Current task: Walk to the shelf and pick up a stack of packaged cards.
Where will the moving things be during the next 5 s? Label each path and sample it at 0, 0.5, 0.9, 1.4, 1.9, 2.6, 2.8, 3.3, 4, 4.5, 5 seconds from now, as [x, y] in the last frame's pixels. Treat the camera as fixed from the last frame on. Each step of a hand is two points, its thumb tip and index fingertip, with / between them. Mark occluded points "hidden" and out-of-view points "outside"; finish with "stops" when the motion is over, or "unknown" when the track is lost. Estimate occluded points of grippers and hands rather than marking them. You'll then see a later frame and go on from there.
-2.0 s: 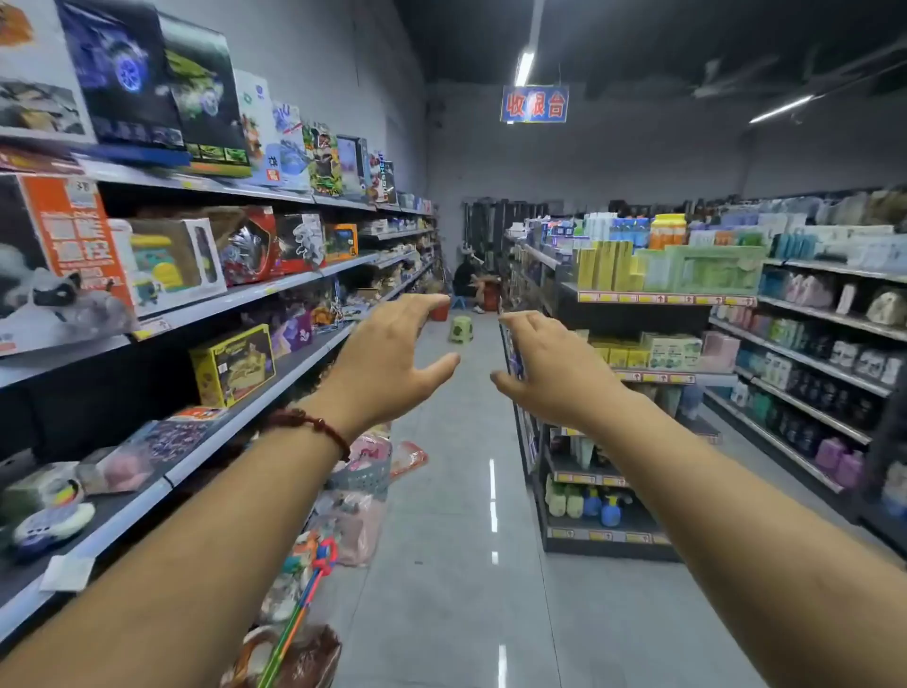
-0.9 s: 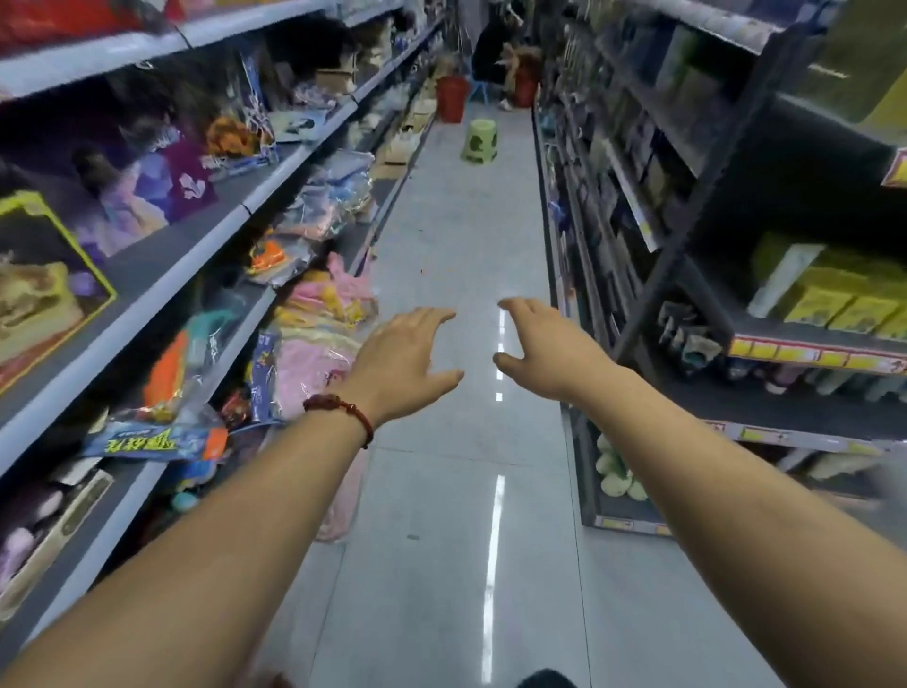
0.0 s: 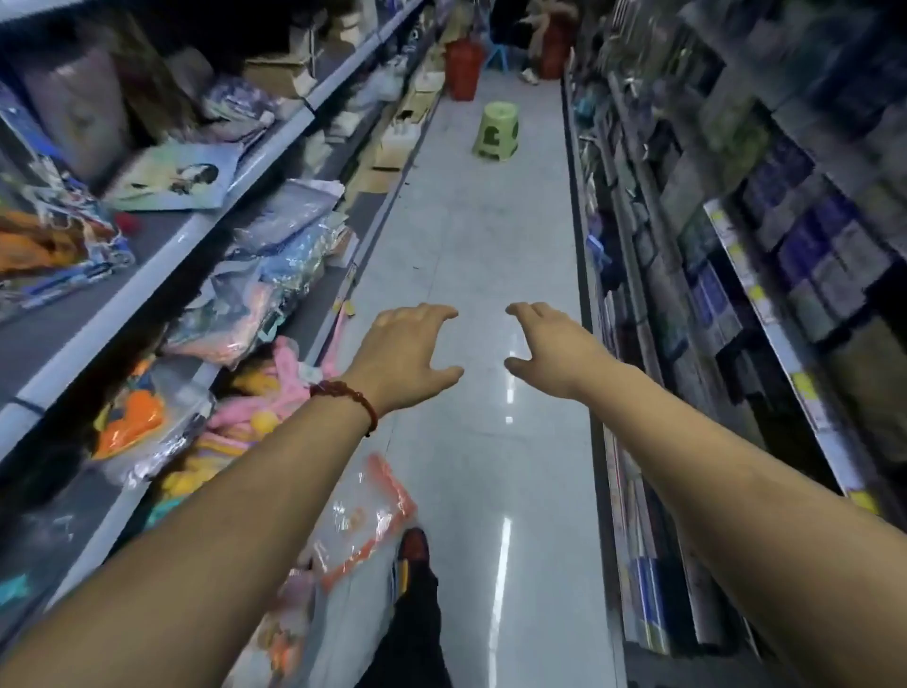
left hand: [460, 368]/[451, 311] [468, 167]/[468, 139] [489, 88]/[485, 70] [483, 49]/[482, 35] [484, 24]/[483, 14] [493, 2]/outside [486, 1]/outside outside [438, 10]/[427, 13] [435, 48]/[425, 50] [437, 92]/[426, 90]
right hand: [508, 360]/[512, 305] [499, 170]/[509, 143] [512, 92]/[517, 73] [496, 58]/[501, 45] [500, 33]/[505, 24] [503, 12]/[504, 7] [495, 6]/outside outside [442, 8]/[435, 13] [437, 45]/[426, 46] [438, 88]/[429, 87]

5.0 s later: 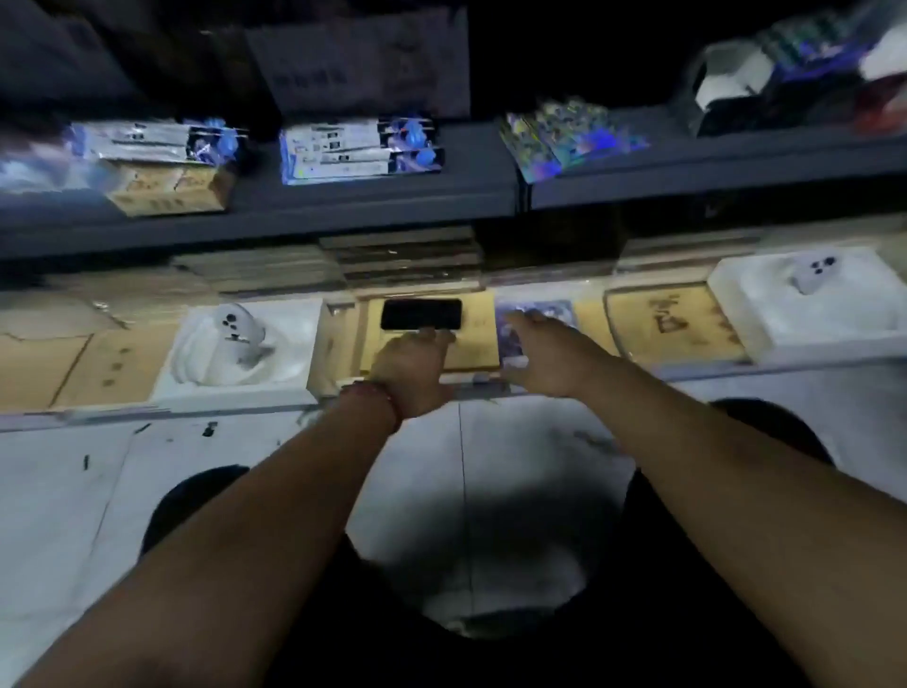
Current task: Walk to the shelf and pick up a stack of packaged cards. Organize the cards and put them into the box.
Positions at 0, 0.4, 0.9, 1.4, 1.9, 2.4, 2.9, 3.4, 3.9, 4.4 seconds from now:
stack of blue and white packets: [156, 142] [156, 142] [156, 142] [194, 144] [320, 127] [355, 155] [352, 184] [310, 29] [293, 86] [317, 68]
left hand: [465, 388]/[453, 334] [386, 352]/[374, 282] [138, 197]/[163, 136] [171, 156]/[176, 134] [307, 159]/[312, 101] [409, 177]/[376, 135] [367, 205]/[360, 165] [357, 6]/[345, 11] [361, 106]/[343, 89] [366, 126]/[347, 74]
right hand: [499, 379]/[509, 334] [457, 359]/[468, 270] [373, 182]/[380, 135] [370, 167]/[385, 100] [400, 139]/[410, 84] [438, 138]/[427, 101] [454, 128]/[431, 108] [348, 131]/[346, 65] [346, 121]/[356, 48] [301, 101]/[329, 57]

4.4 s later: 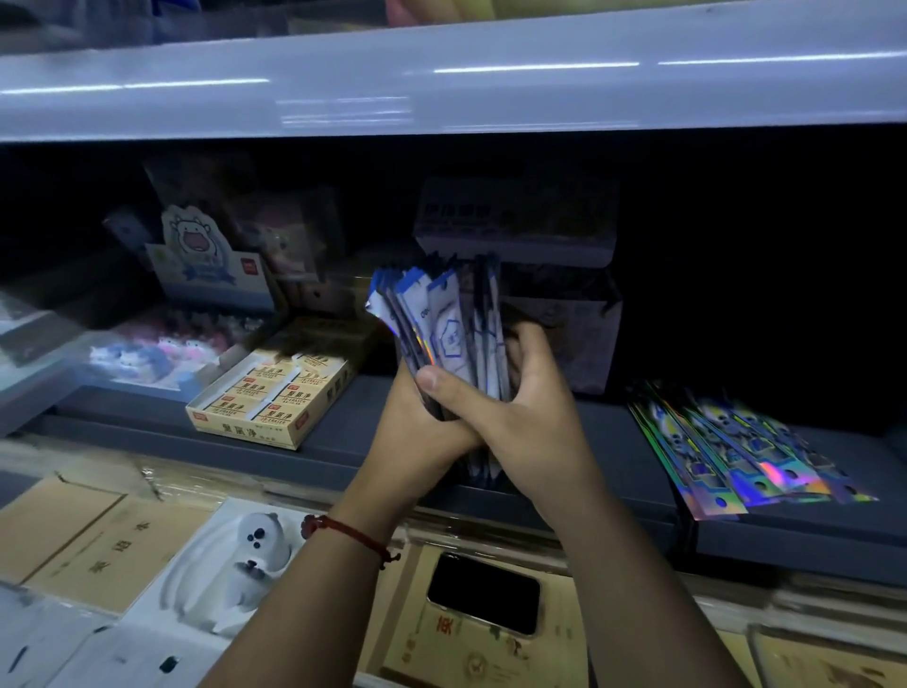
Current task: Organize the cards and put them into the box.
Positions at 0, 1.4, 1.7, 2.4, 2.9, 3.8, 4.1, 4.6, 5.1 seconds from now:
stack of blue and white packets: [451, 340] [488, 330] [474, 388] [483, 429] [475, 406] [488, 401] [487, 399] [485, 413] [488, 424]
left hand: [487, 401]/[480, 346] [502, 396]/[492, 357] [443, 425]/[454, 380] [487, 464]/[482, 395] [455, 415]/[474, 375] [475, 428]/[481, 410] [465, 420]/[478, 410] [479, 436]/[477, 398] [478, 429]/[471, 388]
right hand: [424, 380]/[469, 334] [449, 368]/[447, 343] [482, 377]/[537, 306] [498, 450]/[492, 400] [482, 442]/[509, 367] [507, 440]/[509, 421] [514, 434]/[507, 425] [513, 432]/[519, 408] [500, 438]/[515, 404]

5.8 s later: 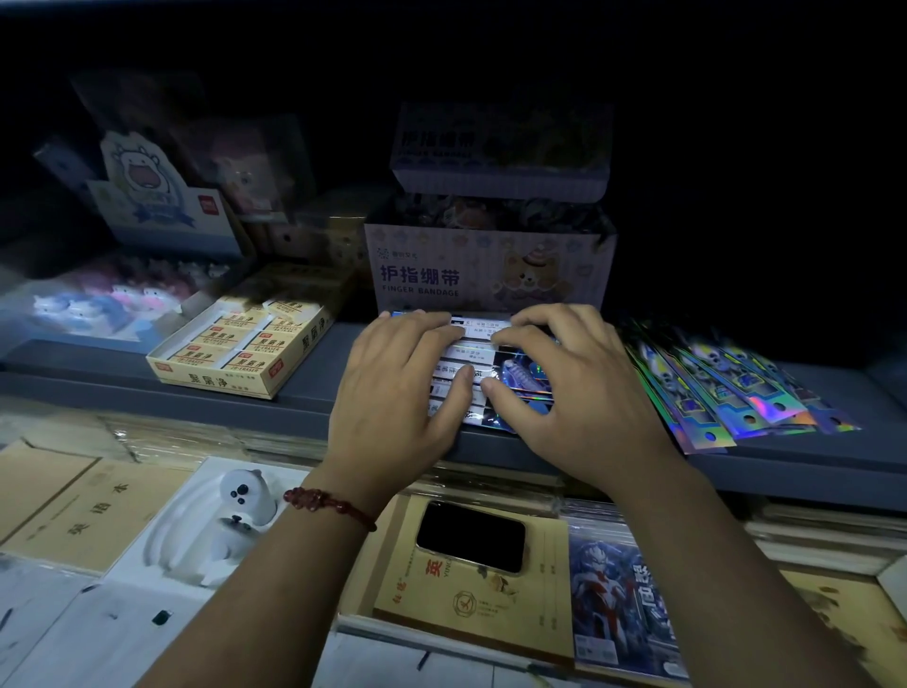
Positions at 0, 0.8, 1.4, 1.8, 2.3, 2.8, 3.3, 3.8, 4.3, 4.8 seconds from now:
stack of holographic blue-backed packets: [734, 390] [734, 390] [728, 391] [729, 413] [759, 450] [787, 361] [648, 333] [697, 306] [758, 285] [858, 348]
left hand: [463, 369]/[455, 336] [532, 375]/[525, 327] [805, 488]/[762, 339] [820, 491]/[793, 376] [760, 494]/[858, 468] [892, 420]/[794, 315] [757, 309]/[765, 330] [816, 331]/[765, 306] [798, 364]/[808, 326] [840, 395]/[834, 394]
right hand: [489, 380]/[500, 342] [576, 364]/[572, 322] [775, 396]/[768, 360] [820, 422]/[766, 419] [775, 489]/[788, 381] [774, 438]/[786, 430] [730, 442]/[737, 393] [785, 370]/[791, 306] [815, 346]/[795, 304] outside

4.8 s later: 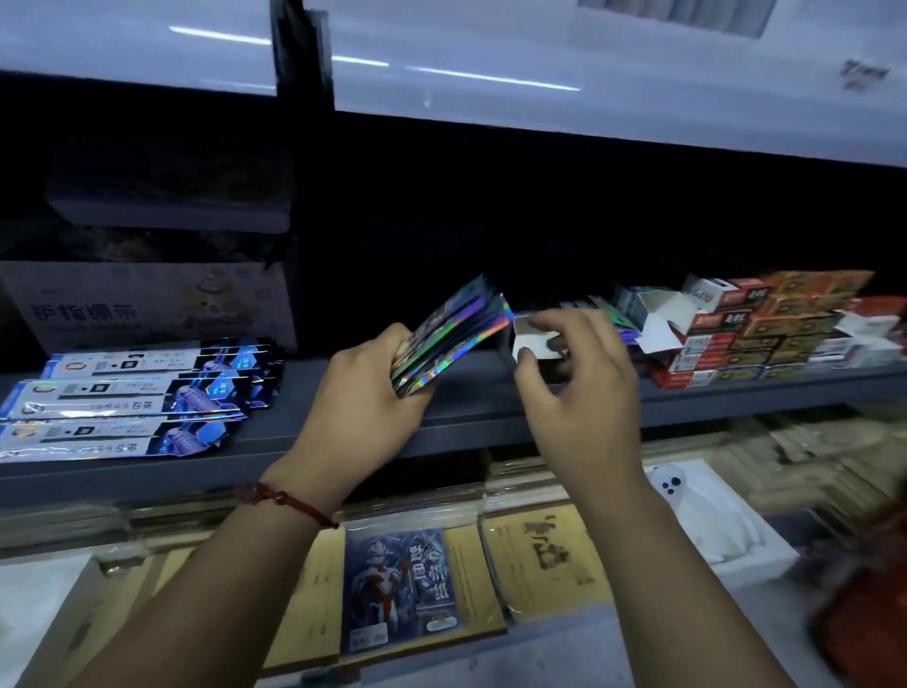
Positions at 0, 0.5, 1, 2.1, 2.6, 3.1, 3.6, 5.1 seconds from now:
stack of holographic blue-backed packets: [451, 336] [524, 300] [524, 302] [356, 419] [316, 438] [305, 371] [320, 371] [401, 298]
few loose holographic packets: [609, 318] [576, 326] [580, 301] [413, 380] [359, 411] hidden hidden hidden
small black box with open white flaps: [539, 348] [539, 348] [539, 348] [539, 348] [539, 348] [433, 358] [459, 349] [552, 345]
left hand: [430, 372]/[413, 372] [505, 344]/[491, 344] [507, 347]/[492, 350] [420, 465]/[408, 412] [389, 471]/[387, 460] [359, 373]/[350, 376] [374, 373]/[360, 377] [426, 366]/[402, 306]
right hand: [528, 351]/[533, 323] [589, 361]/[591, 317] [634, 333]/[629, 304] [438, 337]/[453, 356] [369, 345]/[367, 340] [403, 362]/[436, 322] [450, 355]/[466, 336] [341, 310]/[390, 262]

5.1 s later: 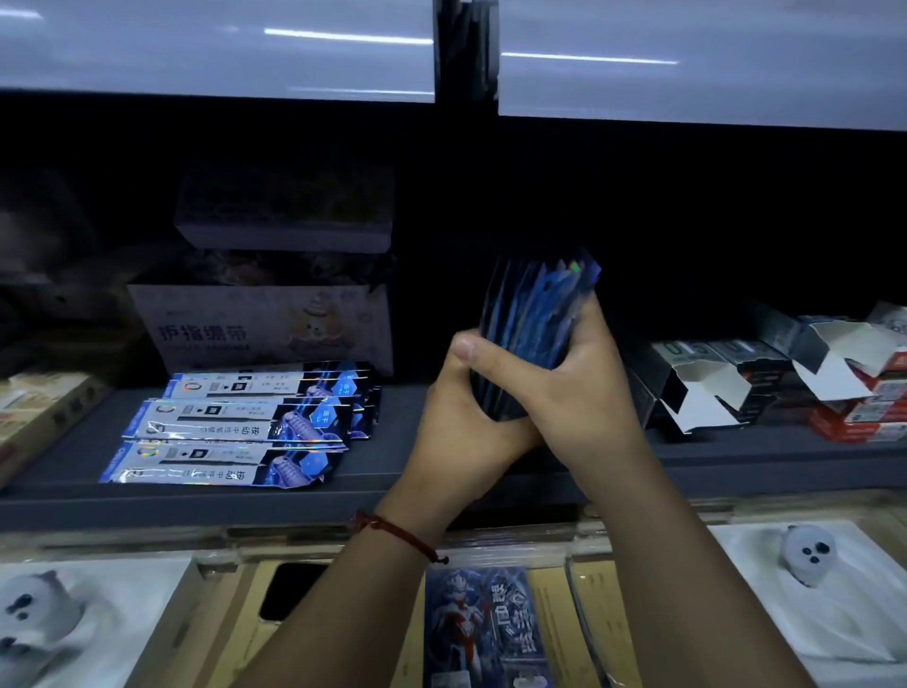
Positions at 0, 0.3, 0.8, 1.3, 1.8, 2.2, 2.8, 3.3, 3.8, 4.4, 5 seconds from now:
stack of holographic blue-backed packets: [530, 329] [528, 326] [538, 324] [544, 328] [508, 468] [481, 403] [517, 390] [525, 420] [514, 420] [531, 404] [538, 414]
left hand: [545, 404]/[520, 335] [542, 398]/[502, 331] [546, 396]/[527, 335] [550, 408]/[536, 346] [434, 479]/[463, 432] [446, 435]/[462, 351] [512, 383]/[515, 370] [491, 393]/[493, 365] [490, 399]/[483, 390] [524, 415]/[512, 398] [372, 442]/[367, 394]
right hand: [464, 342]/[514, 287] [481, 329]/[499, 297] [476, 341]/[487, 314] [479, 349]/[488, 320] [510, 523]/[517, 436] [480, 458]/[514, 430] [511, 402]/[534, 404] [507, 396]/[524, 366] [515, 409]/[517, 388] [552, 383]/[555, 368] [430, 416]/[429, 378]

